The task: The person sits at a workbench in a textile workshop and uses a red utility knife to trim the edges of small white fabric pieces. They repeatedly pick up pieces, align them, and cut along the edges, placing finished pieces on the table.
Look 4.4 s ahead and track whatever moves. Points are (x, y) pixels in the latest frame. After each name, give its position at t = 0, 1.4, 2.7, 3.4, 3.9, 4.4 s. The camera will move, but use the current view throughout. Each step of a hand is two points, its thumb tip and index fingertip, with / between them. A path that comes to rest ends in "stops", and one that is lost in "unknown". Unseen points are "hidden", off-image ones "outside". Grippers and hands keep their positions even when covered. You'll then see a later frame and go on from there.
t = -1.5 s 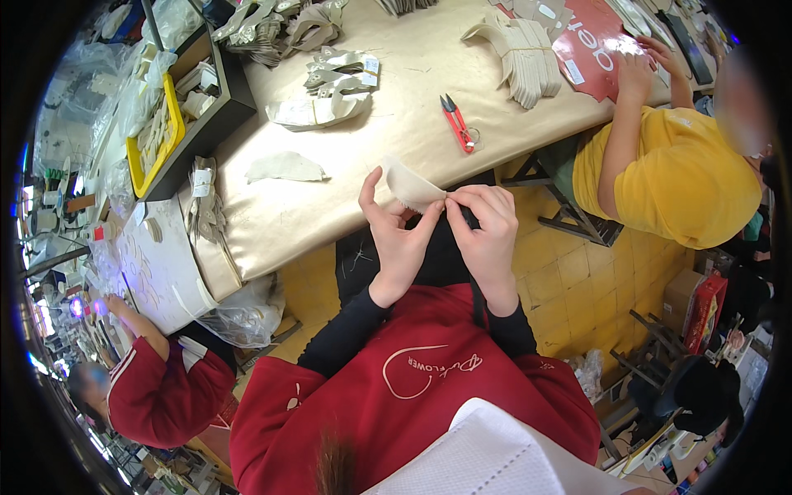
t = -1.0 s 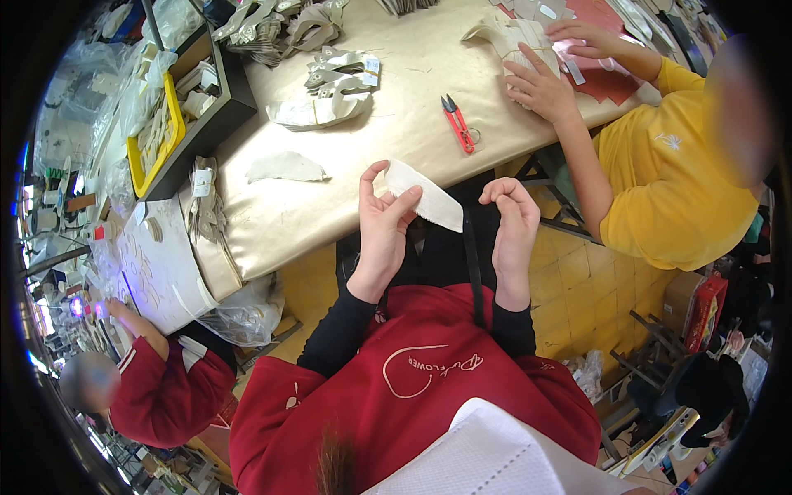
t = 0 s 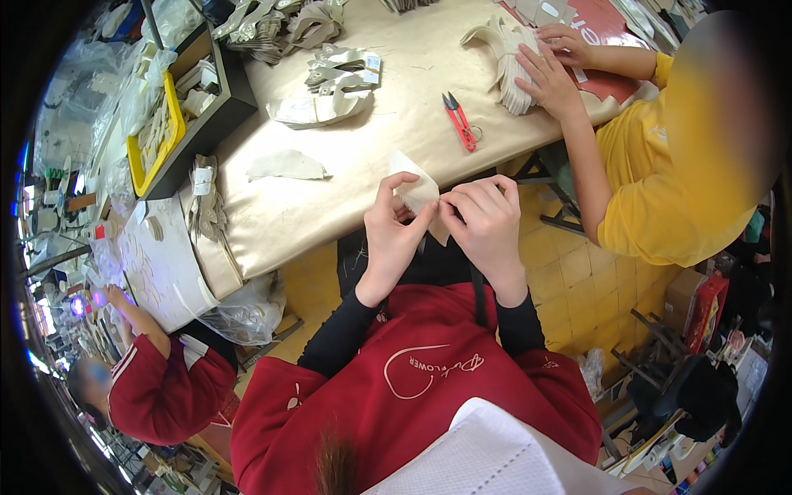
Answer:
white curved fabric piece: (416, 184) (429, 195) (410, 167) (416, 169) (386, 219) (406, 136)
taupe curved piece with white patch: hidden hidden hidden (577, 7) (363, 123) (349, 118)
left hand: (433, 203)/(414, 177) (398, 184)/(402, 204) (342, 157)/(367, 152) (377, 168)/(377, 158) (332, 213)/(333, 207) (373, 162)/(369, 157)
right hand: (449, 201)/(452, 199) (454, 208)/(454, 201) (545, 25)/(554, 27) (589, 14)/(588, 8) (379, 176)/(381, 152) (439, 110)/(440, 101)

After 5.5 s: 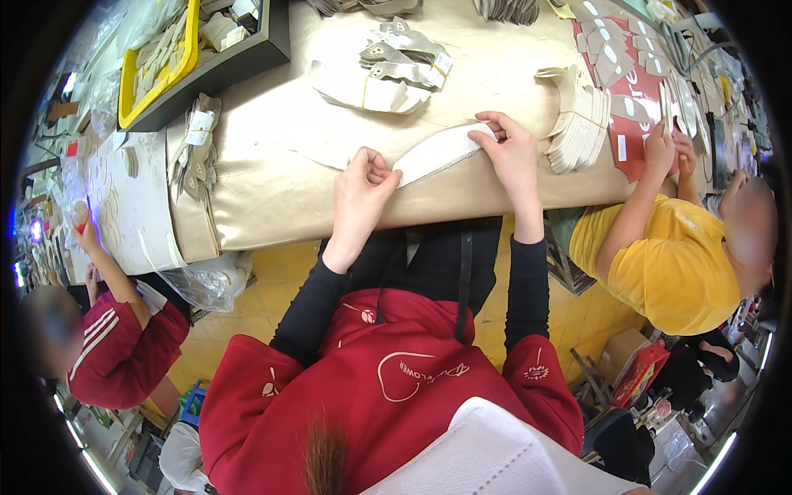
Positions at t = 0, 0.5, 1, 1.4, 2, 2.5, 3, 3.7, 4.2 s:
white curved fabric piece: (438, 151) (438, 151) (440, 151) (437, 153) (436, 155) (446, 154) (492, 141) (558, 194) (435, 208)
left hand: (397, 172)/(381, 171) (399, 174)/(384, 170) (392, 175)/(375, 168) (392, 169)/(380, 162) (399, 179)/(394, 179) (425, 181)/(424, 179) (437, 181)/(438, 163) (443, 213)/(456, 185) (409, 203)/(420, 195)
right hand: (474, 134)/(480, 119) (474, 133)/(479, 112) (493, 129)/(495, 106) (485, 136)/(486, 115) (478, 135)/(478, 128) (460, 174)/(472, 141) (513, 138)/(514, 135) (507, 202)/(516, 204) (456, 204)/(449, 177)

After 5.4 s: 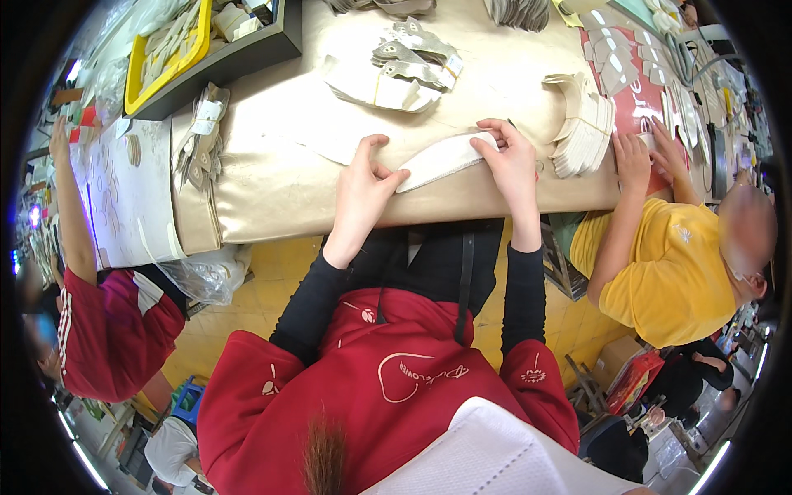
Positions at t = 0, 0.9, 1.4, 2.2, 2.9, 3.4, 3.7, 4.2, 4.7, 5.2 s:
left hand: (404, 174)/(385, 143) (398, 180)/(378, 142) (393, 182)/(382, 147) (448, 261)/(478, 214) outside (592, 487)/outside outside (357, 334)/(324, 316) (480, 379)/(515, 359) (414, 179)/(412, 133)
right hand: (475, 141)/(480, 125) (485, 142)/(490, 122) (491, 146)/(501, 126) (459, 155)/(471, 126) (474, 148)/(484, 127) (479, 148)/(493, 132) (475, 148)/(493, 133) (476, 149)/(495, 133) (474, 149)/(496, 132) (475, 159)/(479, 152)

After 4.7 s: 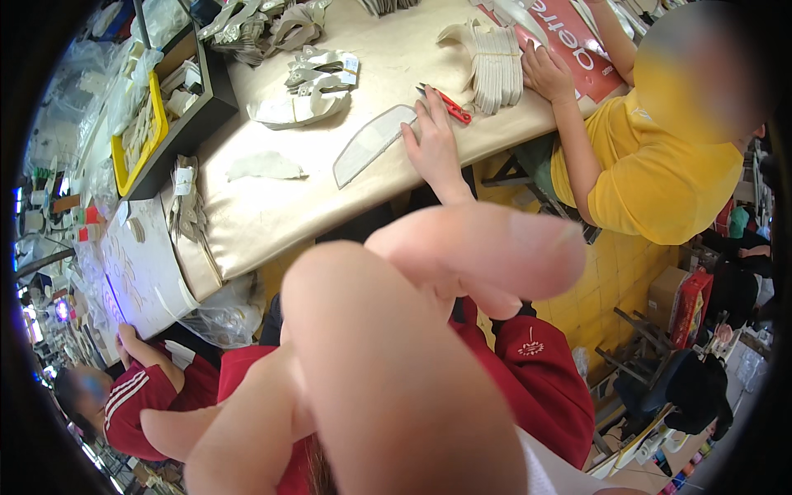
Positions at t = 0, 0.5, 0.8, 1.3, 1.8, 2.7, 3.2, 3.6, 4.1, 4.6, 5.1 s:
white curved fabric piece: (370, 144) (370, 148) (406, 151) (417, 149) (417, 144) (431, 98) (400, 48) (389, 58) stops
taupe curved piece with white patch: (370, 144) (371, 147) (407, 150) (417, 148) (417, 144) (431, 98) (400, 48) (389, 58) stops
left hand: (356, 273)/(301, 198) (353, 170)/(335, 133) (348, 171)/(346, 161) (374, 157)/(373, 149) (353, 159)/(342, 131) (392, 185)/(389, 152) unknown
right hand: (404, 127)/(418, 105) (407, 135)/(411, 128) (460, 140)/(454, 134) (471, 144)/(462, 141) (489, 150)/(499, 135) (488, 83)/(482, 81) (458, 16)/(462, 4) (445, 29)/(443, 15) (353, 213)/(341, 203) (356, 202)/(343, 195) (489, 7)/outside

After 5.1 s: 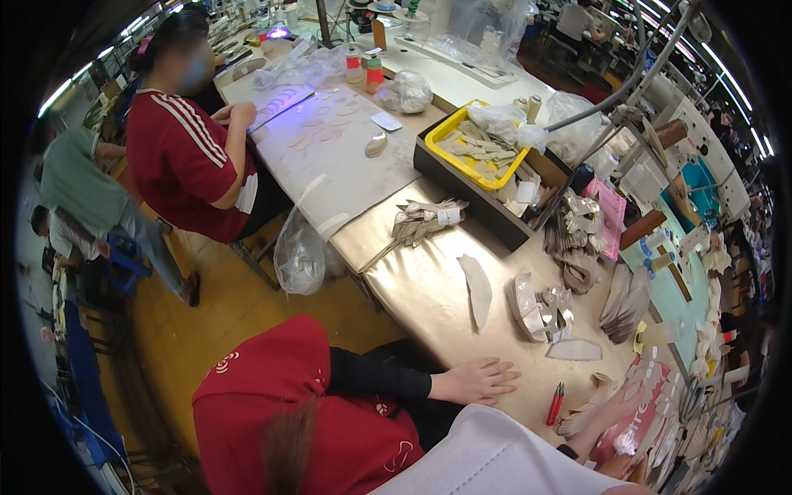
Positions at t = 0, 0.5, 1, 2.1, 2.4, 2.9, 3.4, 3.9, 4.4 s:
taupe curved piece with white patch: hidden hidden hidden (655, 418) (569, 384) (495, 372) (496, 372) (509, 371) (522, 381)
taupe curved piece with white patch: hidden hidden hidden hidden (576, 398) (494, 385) (511, 400) stops
white curved fabric piece: (476, 290) (476, 290) (476, 290) (476, 290) (476, 290) (476, 290) (471, 302) (475, 302) (483, 337)
white curved fabric piece: hidden hidden hidden hidden hidden hidden (470, 302) (474, 302) (481, 338)
left hand: (495, 400)/(515, 385) (487, 395)/(510, 382) (488, 392)/(511, 380) (486, 394)/(508, 382) (491, 379)/(509, 361) (477, 336)/(492, 329) (466, 294)/(473, 286) (468, 290)/(472, 288) (469, 321)/(475, 322)
right hand: (629, 385)/(645, 381) (615, 393)/(622, 391) (621, 395)/(619, 397) (647, 429)/(649, 425) (528, 397)/(536, 393) (503, 388)/(519, 381) (492, 388)/(506, 380) (516, 382)/(527, 377) (502, 349)/(492, 344)

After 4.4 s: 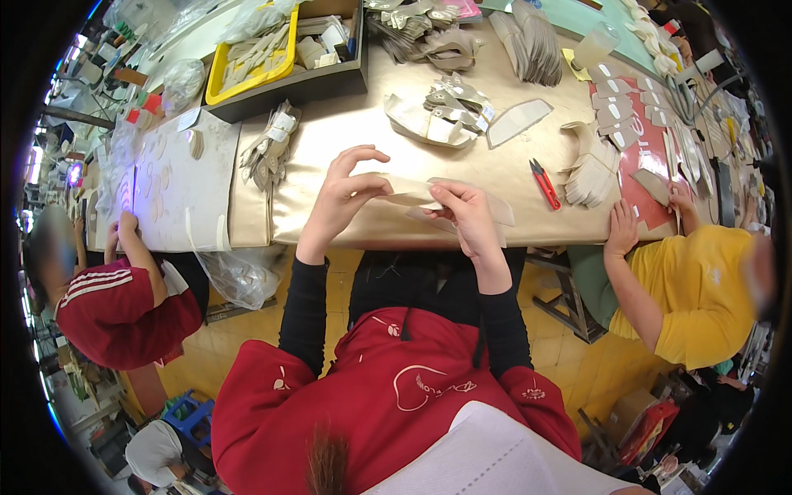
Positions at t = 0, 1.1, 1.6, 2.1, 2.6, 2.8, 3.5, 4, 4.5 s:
white curved fabric piece: (406, 191) (378, 193) (419, 202) (460, 228) (437, 206) (461, 223) (454, 236) (466, 198) (472, 198)
white curved fabric piece: (406, 193) hidden (405, 167) stops
left hand: (379, 190)/(384, 186) (357, 171)/(385, 140) (366, 190)/(399, 169) (437, 207)/(447, 190) (421, 187)/(433, 176) (431, 193)/(455, 190) (431, 213)/(439, 206) (425, 193)/(421, 190) (441, 195)/(435, 186)
right hand: (436, 183)/(425, 186) (395, 211)/(410, 170) (448, 217)/(457, 201) (495, 222)/(497, 214) (547, 281)/(560, 267) (518, 266)/(535, 237) (459, 257)/(452, 233) (501, 208)/(508, 212) (504, 216)/(507, 213)

